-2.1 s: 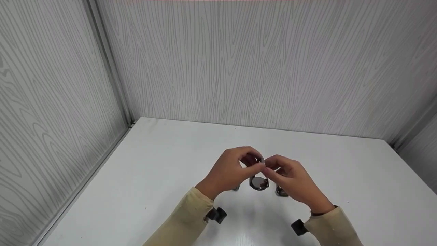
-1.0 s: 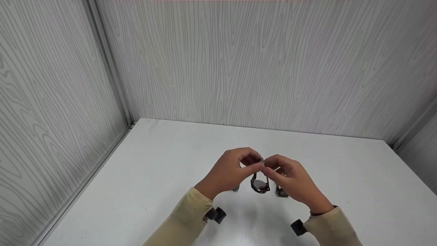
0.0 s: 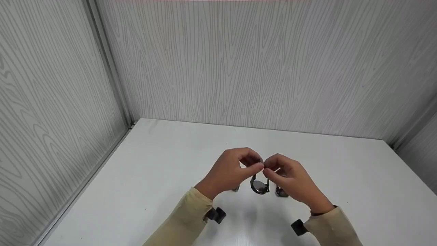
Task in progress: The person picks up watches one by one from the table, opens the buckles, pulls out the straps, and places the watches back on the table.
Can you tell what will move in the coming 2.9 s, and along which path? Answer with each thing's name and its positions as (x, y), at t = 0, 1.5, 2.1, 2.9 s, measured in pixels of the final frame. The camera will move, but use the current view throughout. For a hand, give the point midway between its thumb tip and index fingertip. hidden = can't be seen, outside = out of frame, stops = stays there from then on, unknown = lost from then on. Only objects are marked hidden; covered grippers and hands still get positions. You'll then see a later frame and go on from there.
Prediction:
left hand: (260, 161) (254, 153) (251, 159) (246, 161)

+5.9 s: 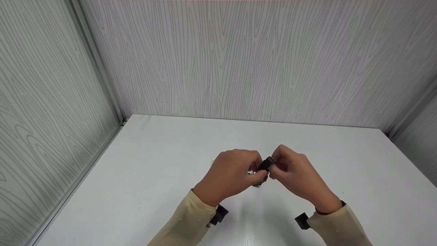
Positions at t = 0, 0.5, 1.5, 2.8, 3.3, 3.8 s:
smaller black watch with dark strap: (263, 169) (262, 172) (260, 173) (261, 178) (260, 182) (263, 179)

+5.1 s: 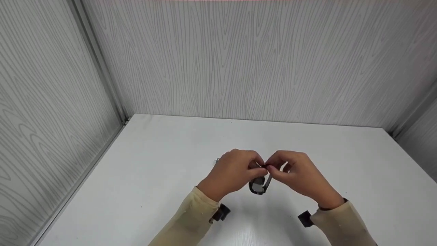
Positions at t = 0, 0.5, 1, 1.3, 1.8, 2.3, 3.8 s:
smaller black watch with dark strap: (259, 182) (261, 182) (261, 182) (264, 181) (262, 179) (269, 179) (271, 179)
left hand: (262, 167) (264, 167) (264, 168) (267, 166) (268, 164) stops
right hand: (263, 166) (265, 166) (266, 166) (268, 164) (268, 164) stops

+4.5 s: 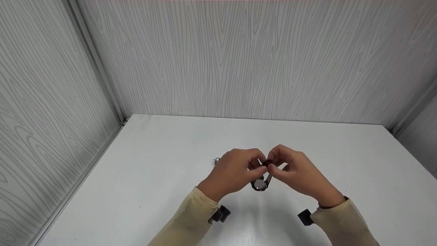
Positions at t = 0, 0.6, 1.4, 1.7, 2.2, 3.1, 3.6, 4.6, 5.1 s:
left hand: (264, 164) (262, 167) (263, 162) (263, 160) (264, 160) (259, 163) (255, 163) (265, 158) (264, 160)

